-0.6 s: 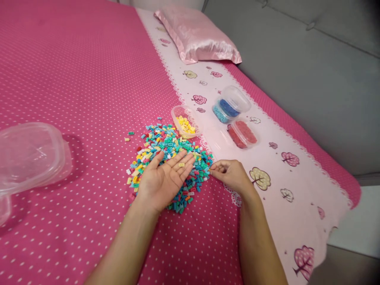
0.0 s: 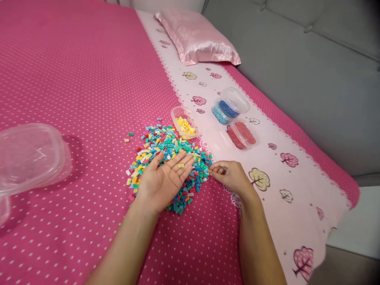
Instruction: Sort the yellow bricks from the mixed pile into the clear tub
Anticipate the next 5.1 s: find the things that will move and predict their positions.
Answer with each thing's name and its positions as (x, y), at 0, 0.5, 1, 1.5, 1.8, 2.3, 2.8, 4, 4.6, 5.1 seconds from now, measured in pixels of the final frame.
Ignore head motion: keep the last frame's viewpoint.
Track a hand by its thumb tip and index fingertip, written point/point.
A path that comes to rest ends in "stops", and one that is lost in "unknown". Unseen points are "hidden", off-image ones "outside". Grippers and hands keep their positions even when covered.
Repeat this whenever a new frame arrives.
right hand: (210, 173)/(208, 171) (202, 166)/(202, 163) (202, 161)/(197, 153) (213, 161)/(207, 155) (204, 160)/(199, 155) (206, 159)/(204, 159) (194, 165)/(192, 165) (203, 161)/(201, 159) (193, 164)/(188, 159) (204, 160)/(202, 158)

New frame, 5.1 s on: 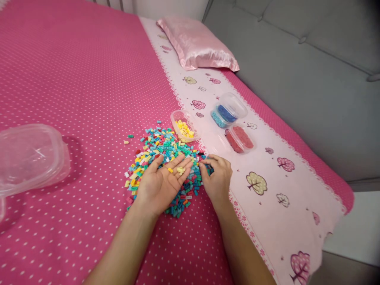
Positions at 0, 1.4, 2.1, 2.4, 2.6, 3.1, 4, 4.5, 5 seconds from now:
right hand: (203, 163)/(201, 162) (194, 167)/(188, 159) (195, 165)/(191, 160) (197, 165)/(194, 163) (198, 166)/(193, 163) (196, 165)/(191, 163) (194, 167)/(190, 163) (207, 161)/(202, 156) (197, 166)/(194, 161)

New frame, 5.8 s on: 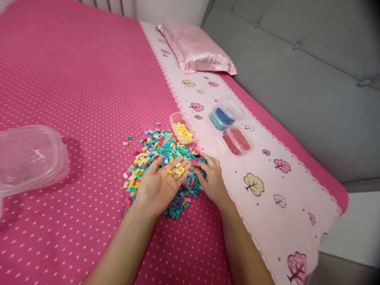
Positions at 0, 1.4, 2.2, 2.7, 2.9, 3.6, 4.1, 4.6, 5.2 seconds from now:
handful of yellow bricks: (177, 169) (176, 171) (176, 171) (176, 170) (177, 170) (178, 167) (186, 144) (193, 126) hidden
left hand: (164, 158)/(182, 157) (165, 158)/(182, 157) (164, 158)/(182, 157) (165, 158)/(182, 157) (165, 158)/(182, 156) (169, 158)/(185, 152) (210, 195)/(200, 156) (152, 168)/(152, 144) (157, 159)/(143, 152)
right hand: (194, 169)/(192, 166) (200, 161)/(197, 149) (196, 160)/(190, 154) (198, 162)/(199, 150) (190, 169)/(190, 155) (195, 169)/(188, 153) (201, 158)/(180, 153) (217, 112)/(191, 109) (202, 151)/(203, 144)

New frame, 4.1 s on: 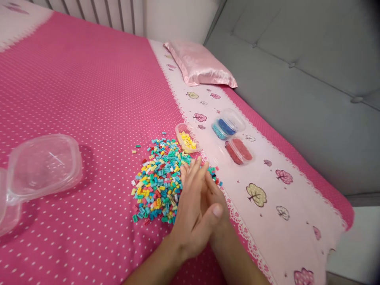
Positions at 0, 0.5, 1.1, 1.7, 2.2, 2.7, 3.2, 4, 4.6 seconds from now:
handful of yellow bricks: (193, 153) (199, 137) hidden hidden hidden hidden hidden hidden hidden
pile of mixed colored bricks: (167, 179) (167, 179) (167, 179) (179, 180) (180, 178) (181, 182) stops
handful of yellow bricks: hidden hidden hidden hidden hidden hidden hidden (195, 173) (168, 173)
left hand: (219, 203)/(208, 166) (168, 177)/(166, 155) (167, 167)/(153, 160) (176, 186)/(157, 158) (185, 181)/(170, 153) (182, 168)/(178, 152) (167, 158)/(164, 154) (160, 157)/(172, 156) (157, 159)/(171, 156)
right hand: (208, 168)/(188, 162) (223, 125)/(198, 121) (207, 161)/(208, 154) (195, 194)/(193, 169) (182, 193)/(176, 164) (194, 173)/(184, 155) (210, 176)/(199, 171) (198, 175)/(195, 174) (198, 175)/(191, 174)

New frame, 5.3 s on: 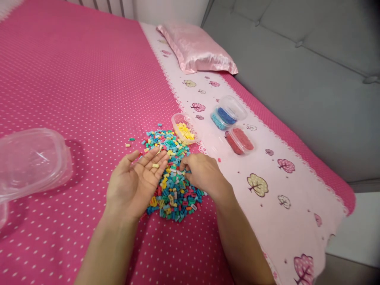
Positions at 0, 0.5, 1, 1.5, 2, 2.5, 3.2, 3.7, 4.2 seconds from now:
handful of yellow bricks: (156, 165) (158, 166) (157, 164) (144, 163) (151, 165) (152, 163) (146, 163) (148, 163) (150, 163)
left hand: (142, 154)/(155, 148) (145, 154)/(158, 149) (144, 155)/(159, 149) (127, 155)/(140, 148) (136, 156)/(148, 150) (138, 156)/(150, 149) (131, 156)/(143, 149) (134, 156)/(145, 148) (136, 155)/(148, 148)
right hand: (189, 173)/(180, 171) (190, 159)/(185, 157) (184, 155)/(173, 146) (173, 170)/(166, 171) (173, 160)/(170, 163) (177, 193)/(173, 183) (179, 164)/(174, 157) (195, 187)/(192, 186) (195, 178)/(191, 182)

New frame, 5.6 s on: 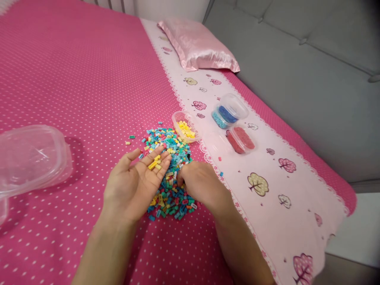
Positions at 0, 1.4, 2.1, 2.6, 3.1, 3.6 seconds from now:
right hand: (187, 178)/(181, 181) (187, 177)/(181, 180) (189, 183)/(183, 186) (192, 162)/(188, 161) (182, 170)/(177, 172) (178, 183)/(176, 180)

